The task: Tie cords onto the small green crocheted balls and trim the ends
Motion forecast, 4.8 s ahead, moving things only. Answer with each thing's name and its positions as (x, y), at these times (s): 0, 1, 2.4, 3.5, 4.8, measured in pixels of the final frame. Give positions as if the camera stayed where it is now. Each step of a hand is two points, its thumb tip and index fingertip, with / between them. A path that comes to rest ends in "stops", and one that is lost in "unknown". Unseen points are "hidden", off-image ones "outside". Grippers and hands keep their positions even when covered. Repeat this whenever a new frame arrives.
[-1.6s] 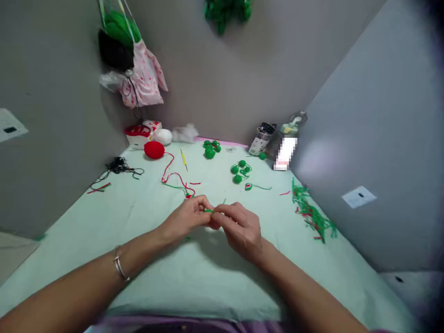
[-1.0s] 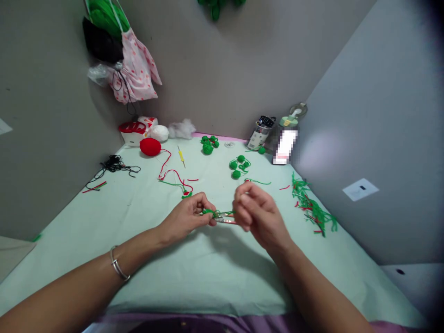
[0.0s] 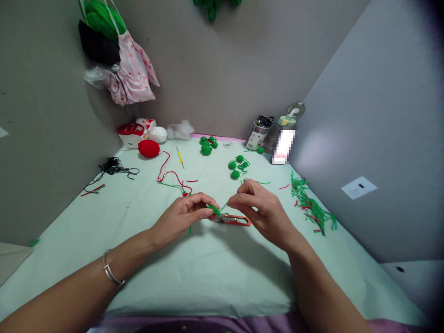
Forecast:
right hand: (236, 203)/(228, 208) (220, 214)/(210, 217) (235, 202)/(227, 207) (229, 205)/(222, 204) (256, 193)/(252, 198)

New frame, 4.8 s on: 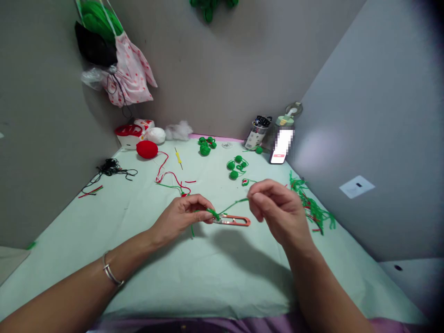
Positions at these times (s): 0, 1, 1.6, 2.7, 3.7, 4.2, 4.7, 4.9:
metal yarn needle: hidden (221, 212) (220, 208) (222, 214) (222, 233) (222, 244) (254, 178) (226, 203)
right hand: (254, 193)/(250, 198) (233, 204)/(224, 211) (226, 207)/(219, 206) (238, 208)/(224, 212) (220, 216)/(212, 222) (221, 233)/(211, 231) (257, 189)/(251, 194) (237, 203)/(231, 206)

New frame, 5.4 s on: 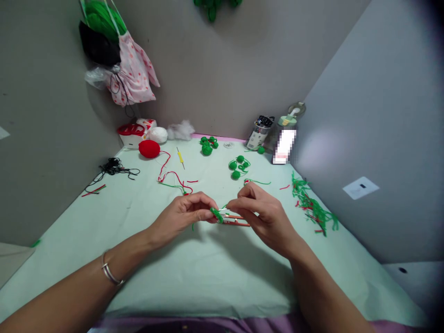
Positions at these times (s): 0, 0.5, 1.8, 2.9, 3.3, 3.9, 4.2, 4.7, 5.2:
metal yarn needle: (223, 208) (221, 215) hidden (220, 211) (220, 211) (226, 206) (229, 203) (235, 198) (232, 199)
left hand: (215, 213)/(217, 212) (216, 217)/(220, 218) (221, 219)/(218, 219) (214, 208)/(216, 212) (215, 210)/(215, 211) (214, 213)/(216, 215) (218, 213)/(215, 215) (221, 218)/(215, 221) (217, 210)/(218, 211)
right hand: (238, 206)/(226, 211) (236, 209)/(223, 216) (241, 199)/(238, 207) (231, 211)/(222, 214) (230, 209)/(222, 213) (228, 212)/(222, 217) (222, 216)/(214, 211) (236, 208)/(234, 215) (241, 201)/(237, 204)

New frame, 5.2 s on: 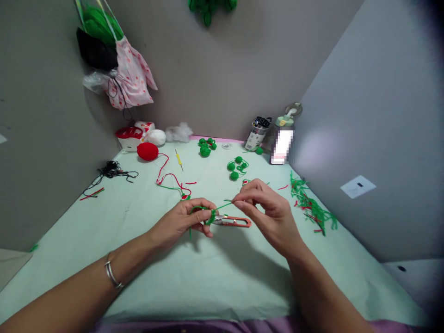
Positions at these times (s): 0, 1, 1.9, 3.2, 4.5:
small green crocheted piece with yarn tail: (211, 217) (212, 219) (215, 228) (209, 211) (204, 205)
metal yarn needle: (230, 200) (219, 211) hidden (234, 185) hidden
left hand: (215, 212)/(216, 213) (215, 213)/(212, 211) (219, 224)/(212, 222) (214, 216)/(211, 209) (210, 207)/(210, 206)
right hand: (239, 202)/(235, 206) (225, 211)/(220, 213) (222, 217)/(219, 221) (240, 192)/(238, 194) (226, 210)/(223, 216)

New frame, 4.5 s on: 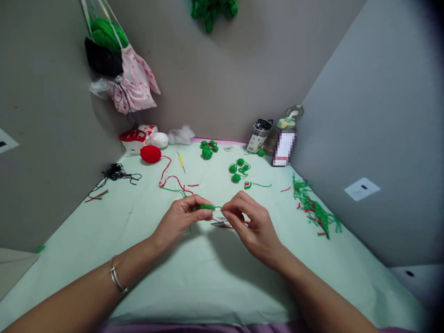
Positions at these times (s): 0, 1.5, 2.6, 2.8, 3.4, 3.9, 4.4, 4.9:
small green crocheted piece with yarn tail: (207, 207) (218, 226) (220, 232) (219, 231) (212, 212) (202, 199) (204, 200) (205, 202)
orange thread snips: (227, 224) (227, 224) (227, 224) (227, 224) (227, 224) (232, 214) (223, 204) (222, 205)
left hand: (213, 210)/(212, 208) (224, 231)/(222, 235) (225, 237)/(221, 240) (223, 237)/(218, 238) (216, 217)/(217, 215) (206, 201)/(205, 194) (208, 203)/(208, 195) (209, 204)/(209, 196)
right hand: (228, 212)/(225, 219) (219, 219)/(221, 222) (231, 191)/(234, 197) (239, 185)/(240, 190) (228, 193)/(226, 196) (234, 216)/(232, 221) (221, 205)/(218, 206) (221, 204)/(219, 210)

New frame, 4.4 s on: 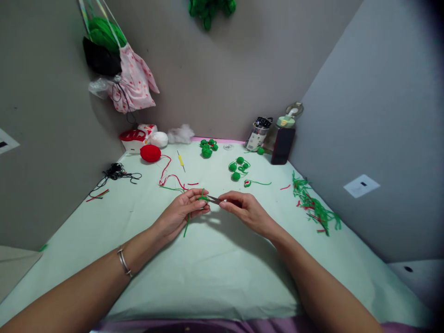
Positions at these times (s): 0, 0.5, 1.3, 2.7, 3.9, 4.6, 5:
small green crocheted piece with yarn tail: (203, 198) (205, 200) (207, 206) hidden (164, 201) stops
orange thread snips: (222, 202) (221, 203) (220, 207) (240, 198) stops
left hand: (207, 201)/(208, 193) (208, 202)/(209, 194) (212, 211)/(213, 201) (196, 203)/(201, 205) (274, 176)/(273, 181) (182, 174)/(184, 172) (202, 156)/(203, 146)
right hand: (220, 203)/(217, 204) (220, 202)/(218, 207) (220, 206)/(218, 214) (207, 207)/(203, 208) (218, 209)/(207, 205) (216, 208)/(211, 210) (215, 210)/(209, 212)

